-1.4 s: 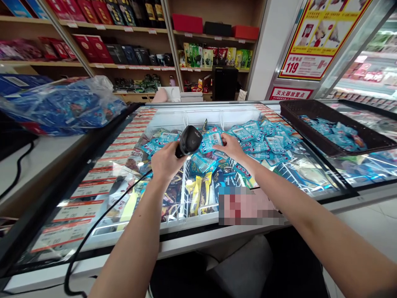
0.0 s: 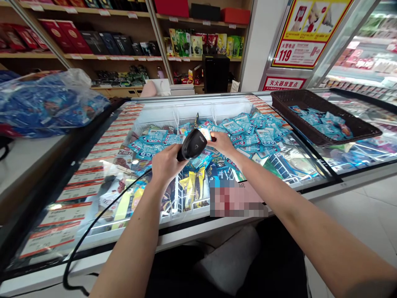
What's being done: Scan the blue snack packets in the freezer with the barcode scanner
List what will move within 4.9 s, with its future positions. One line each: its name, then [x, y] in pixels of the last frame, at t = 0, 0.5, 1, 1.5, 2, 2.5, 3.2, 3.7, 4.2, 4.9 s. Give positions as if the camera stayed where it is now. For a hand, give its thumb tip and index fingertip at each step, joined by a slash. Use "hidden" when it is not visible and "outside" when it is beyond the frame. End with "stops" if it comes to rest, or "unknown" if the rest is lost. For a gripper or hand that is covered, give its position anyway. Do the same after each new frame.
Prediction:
black barcode scanner: [193, 145] [193, 144] [190, 145] [187, 145] [182, 142] [167, 140] [155, 144] [161, 144] [180, 135] [188, 143]
blue snack packet: hidden hidden hidden hidden hidden hidden [174, 141] [183, 132] [199, 129] [200, 128]
left hand: [186, 157]/[184, 151] [187, 157]/[184, 149] [183, 158]/[181, 149] [182, 157]/[179, 149] [176, 156]/[174, 147] [162, 154]/[157, 146] [152, 158]/[145, 149] [156, 158]/[151, 149] [178, 149]/[172, 142] [182, 156]/[180, 146]
right hand: [203, 142]/[214, 143] [203, 142]/[214, 143] [202, 144]/[208, 127] [204, 144]/[206, 135] [204, 146]/[203, 142] [196, 142]/[195, 139] [175, 144]/[180, 134] [191, 133]/[189, 125] [203, 133]/[205, 128] [204, 132]/[206, 126]

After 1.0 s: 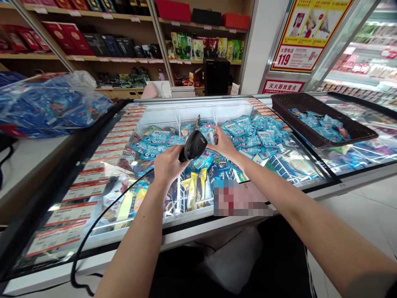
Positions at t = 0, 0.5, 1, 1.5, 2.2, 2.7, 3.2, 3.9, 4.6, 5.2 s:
black barcode scanner: [194, 147] [190, 146] [186, 144] [172, 141] [160, 144] [165, 145] [184, 137] [191, 145] [191, 144] [183, 142]
blue snack packet: hidden hidden hidden hidden [177, 142] [186, 133] [202, 131] stops
left hand: [187, 158]/[185, 150] [186, 158]/[183, 150] [181, 156]/[178, 148] [166, 154]/[162, 146] [156, 158]/[150, 150] [161, 159]/[156, 149] [182, 150]/[176, 143] [186, 157]/[184, 147] [186, 156]/[182, 147] [181, 155]/[175, 149]
right hand: [205, 145]/[211, 129] [207, 145]/[208, 137] [207, 147]/[206, 143] [200, 144]/[198, 141] [179, 146]/[184, 136] [194, 135]/[193, 127] [206, 135]/[208, 129] [207, 134]/[209, 128] [207, 137]/[207, 127] [208, 137]/[204, 129]

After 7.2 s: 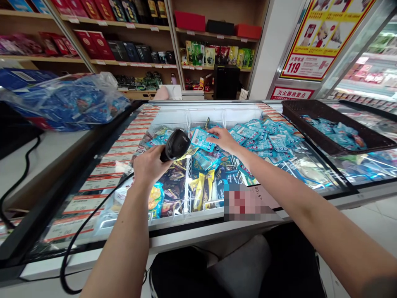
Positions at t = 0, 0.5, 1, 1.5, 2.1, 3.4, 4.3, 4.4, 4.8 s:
black barcode scanner: [176, 146] [182, 149] [185, 149] [187, 149] [186, 147] [139, 137] [153, 140] [156, 140] [159, 141]
blue snack packet: [203, 139] [212, 134] [213, 134] [213, 135] [214, 134] hidden hidden hidden hidden
blue snack packet: hidden hidden hidden hidden hidden [170, 139] [187, 142] [188, 142] [189, 139]
left hand: [171, 158]/[167, 150] [176, 161]/[174, 151] [178, 161]/[175, 153] [181, 161]/[178, 154] [179, 160]/[177, 151] [146, 150]/[133, 147] [157, 152]/[146, 147] [158, 153]/[147, 148] [160, 154]/[151, 148]
right hand: [207, 139]/[206, 135] [217, 135]/[217, 132] [218, 135]/[217, 131] [217, 136]/[218, 132] [218, 135]/[218, 131] [183, 151]/[177, 137] [184, 148]/[195, 141] [186, 148]/[196, 141] [187, 145]/[197, 139]

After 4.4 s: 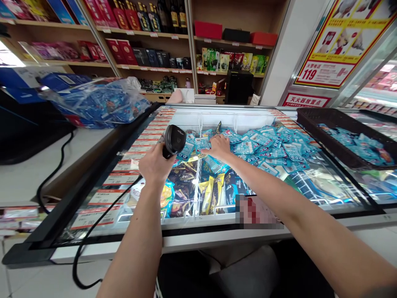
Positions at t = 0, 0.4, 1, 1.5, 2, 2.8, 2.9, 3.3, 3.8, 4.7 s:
black barcode scanner: [174, 141] [177, 142] [189, 146] [195, 150] [196, 150] [168, 138] [166, 137] [162, 137] [164, 138] [175, 141]
blue snack packet: [202, 144] [203, 141] [215, 138] [214, 139] [215, 139] [217, 142] [215, 143] [213, 145] hidden hidden
blue snack packet: hidden hidden hidden hidden hidden [183, 150] [183, 150] [183, 150] [185, 153] [207, 142]
left hand: [175, 153]/[165, 148] [177, 155]/[169, 149] [184, 159]/[180, 151] [188, 162]/[186, 153] [189, 162]/[188, 153] [171, 150]/[161, 146] [170, 149]/[159, 146] [168, 150]/[156, 146] [167, 150]/[158, 146] [177, 154]/[167, 147]
right hand: [200, 150]/[210, 144] [201, 148]/[211, 142] [221, 137]/[221, 134] [221, 137]/[221, 134] [221, 137]/[221, 134] [224, 141]/[219, 133] [224, 141]/[218, 135] [214, 144]/[210, 144] [189, 164]/[188, 162] [212, 146]/[214, 140]

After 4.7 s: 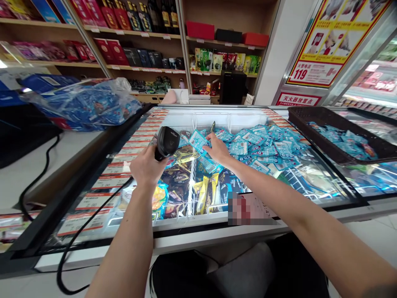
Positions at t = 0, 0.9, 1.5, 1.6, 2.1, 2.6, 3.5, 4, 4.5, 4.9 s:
black barcode scanner: [166, 142] [189, 154] [190, 153] [190, 153] [191, 153] [191, 153] [185, 149] [171, 144] [146, 140] [146, 141]
blue snack packet: [199, 142] [211, 137] [211, 138] [211, 138] [211, 137] [212, 138] [210, 143] [208, 143] hidden hidden
left hand: [168, 156]/[159, 149] [180, 165]/[182, 153] [182, 164]/[182, 155] [182, 164]/[181, 154] [183, 163]/[182, 154] [182, 163]/[182, 153] [178, 161]/[176, 153] [171, 157]/[164, 149] [150, 152]/[142, 150] [150, 153]/[141, 150]
right hand: [204, 146]/[206, 140] [222, 138]/[219, 132] [221, 138]/[219, 133] [221, 138]/[218, 133] [221, 138]/[219, 134] [221, 138]/[219, 134] [218, 140]/[216, 136] [217, 141]/[215, 137] [179, 151]/[178, 138] [172, 154]/[177, 146]

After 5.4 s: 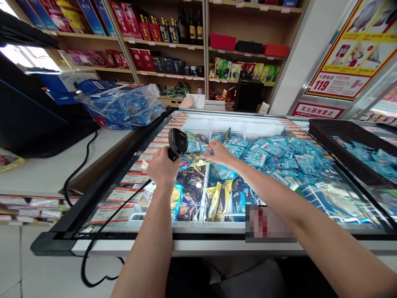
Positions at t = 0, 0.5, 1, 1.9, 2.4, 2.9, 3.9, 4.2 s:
black barcode scanner: [177, 143] [188, 145] [211, 156] [214, 156] [215, 157] [210, 153] [172, 141] [172, 141]
blue snack packet: [204, 148] [215, 144] [235, 138] [234, 142] [234, 141] [236, 141] hidden hidden
left hand: [180, 155]/[172, 150] [187, 159]/[180, 150] [203, 166]/[203, 157] [207, 166]/[208, 155] [208, 166]/[208, 157] [203, 164]/[202, 154] [175, 152]/[168, 149] [175, 152]/[167, 149]
right hand: [201, 156]/[208, 154] [215, 149]/[220, 140] [239, 143]/[239, 136] [239, 145]/[236, 138] [240, 144]/[238, 138] [240, 144]/[238, 135] [203, 155]/[197, 147] [192, 160]/[191, 152]

